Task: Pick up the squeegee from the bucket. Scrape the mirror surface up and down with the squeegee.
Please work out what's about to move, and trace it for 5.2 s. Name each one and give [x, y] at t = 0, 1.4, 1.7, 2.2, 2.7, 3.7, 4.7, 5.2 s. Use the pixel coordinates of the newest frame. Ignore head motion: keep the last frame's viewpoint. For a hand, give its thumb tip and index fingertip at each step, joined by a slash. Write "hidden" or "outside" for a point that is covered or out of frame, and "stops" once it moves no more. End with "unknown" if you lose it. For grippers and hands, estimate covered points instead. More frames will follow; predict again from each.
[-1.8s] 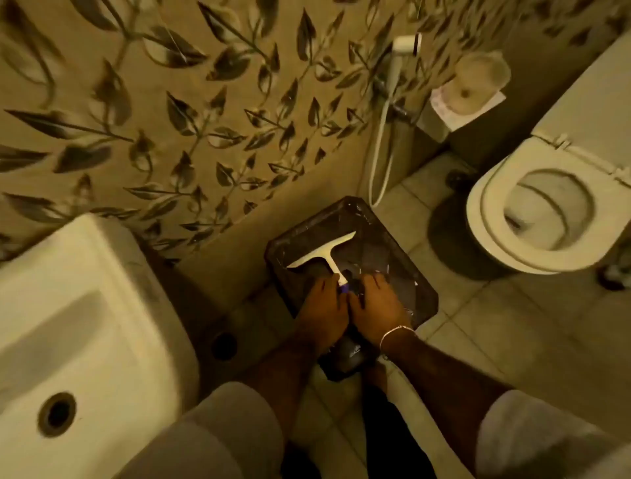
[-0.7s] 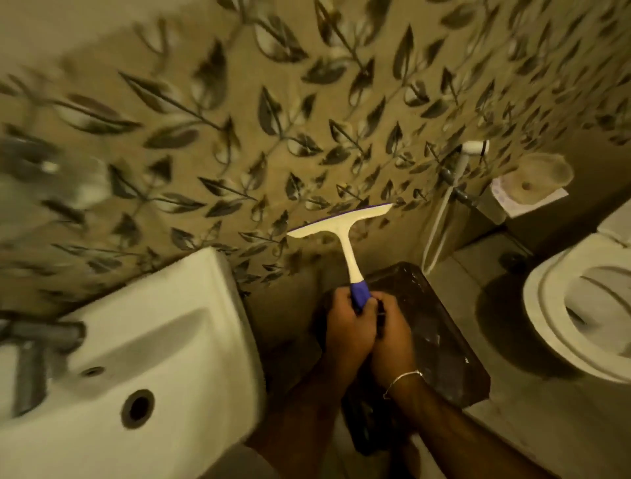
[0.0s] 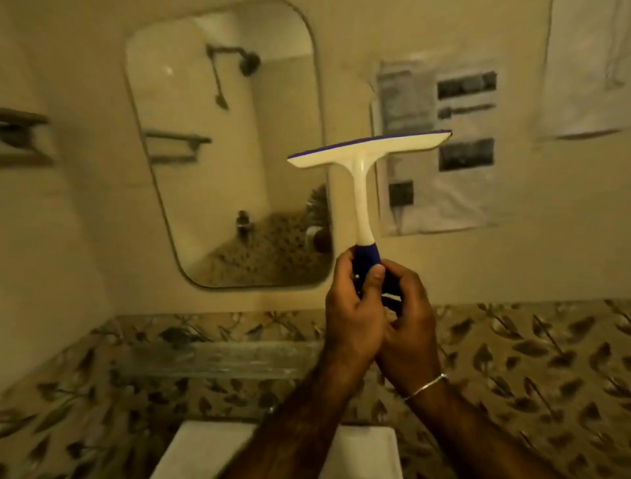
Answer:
white squeegee with blue handle: [362, 205] [231, 132] [240, 124] [233, 87] [231, 86] [245, 122] [274, 236] [289, 287]
left hand: [377, 265]/[369, 246] [244, 167]/[240, 163] [255, 157]/[251, 156] [250, 124]/[246, 125] [246, 117]/[241, 116] [260, 153]/[256, 148] [292, 265]/[279, 258] [302, 316]/[295, 307]
right hand: [363, 294]/[374, 264] [332, 139]/[344, 97] stops

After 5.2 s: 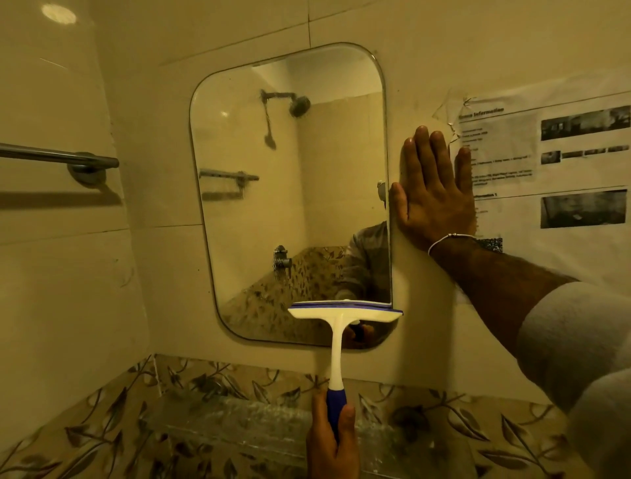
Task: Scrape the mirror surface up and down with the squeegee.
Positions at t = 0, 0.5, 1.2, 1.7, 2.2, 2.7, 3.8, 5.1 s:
white squeegee with blue handle: [336, 356] [335, 366] [312, 244] [285, 90] [288, 117] [283, 125] [293, 176] hidden
left hand: [350, 397]/[342, 384] [351, 410]/[341, 398] [326, 282]/[322, 277] [300, 133]/[290, 135] [300, 152]/[290, 152] [297, 158]/[289, 160] [305, 211]/[296, 208] unknown

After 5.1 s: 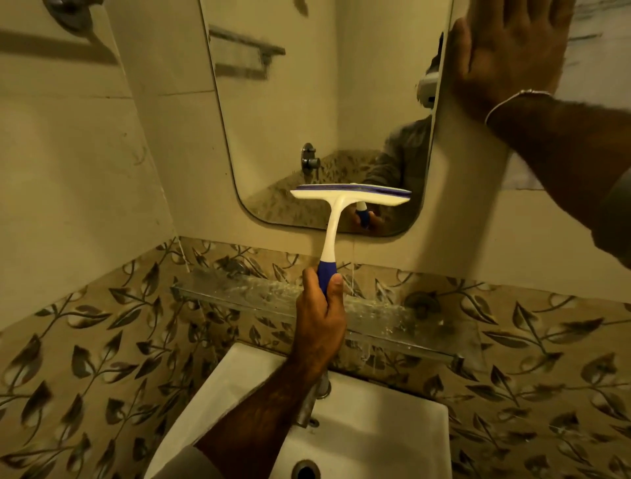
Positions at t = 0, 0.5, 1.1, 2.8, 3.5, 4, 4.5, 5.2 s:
white squeegee with blue handle: hidden [299, 21] outside hidden hidden [226, 24] outside outside

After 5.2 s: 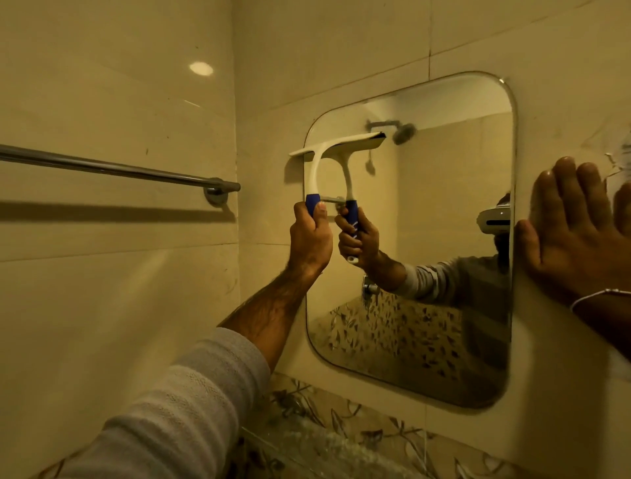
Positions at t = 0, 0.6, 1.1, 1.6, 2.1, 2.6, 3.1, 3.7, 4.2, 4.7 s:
white squeegee with blue handle: [313, 178] hidden hidden hidden hidden [326, 257] [343, 143] [355, 167] [355, 283] hidden

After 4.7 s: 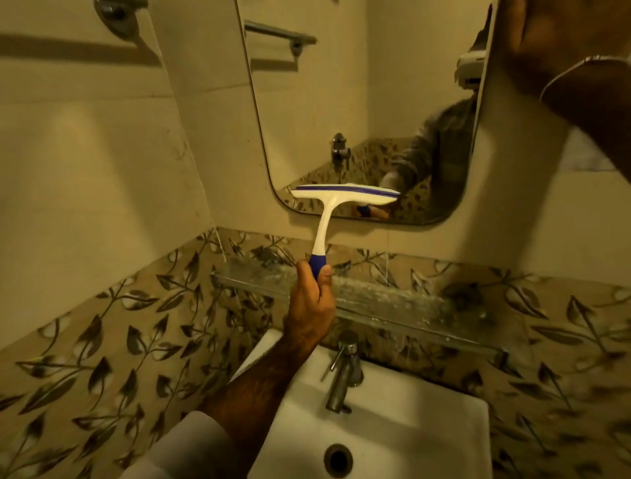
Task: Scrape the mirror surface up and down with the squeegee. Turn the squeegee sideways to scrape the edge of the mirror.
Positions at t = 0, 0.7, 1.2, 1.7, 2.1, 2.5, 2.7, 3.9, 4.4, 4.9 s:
white squeegee with blue handle: hidden hidden [328, 201] outside outside outside outside outside outside outside

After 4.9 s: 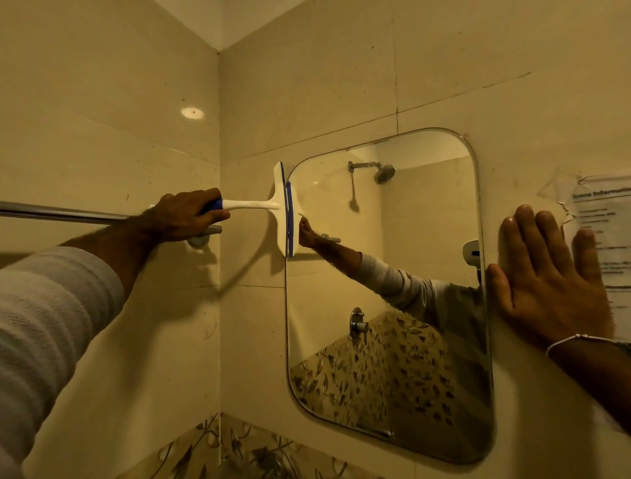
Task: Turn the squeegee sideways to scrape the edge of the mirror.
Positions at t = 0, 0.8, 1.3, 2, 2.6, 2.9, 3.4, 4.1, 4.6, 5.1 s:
white squeegee with blue handle: [248, 204] [245, 206] [275, 175] [426, 203] [406, 205] [369, 212] [299, 221] [260, 226] [247, 230] [252, 227]
left hand: [227, 216]/[217, 214] [225, 216]/[212, 215] [253, 193]/[246, 187] [400, 217]/[383, 208] [382, 221]/[369, 213] [344, 229]/[338, 222] [277, 235]/[270, 231] [237, 239]/[228, 236] [227, 240]/[213, 237] [230, 239]/[218, 236]

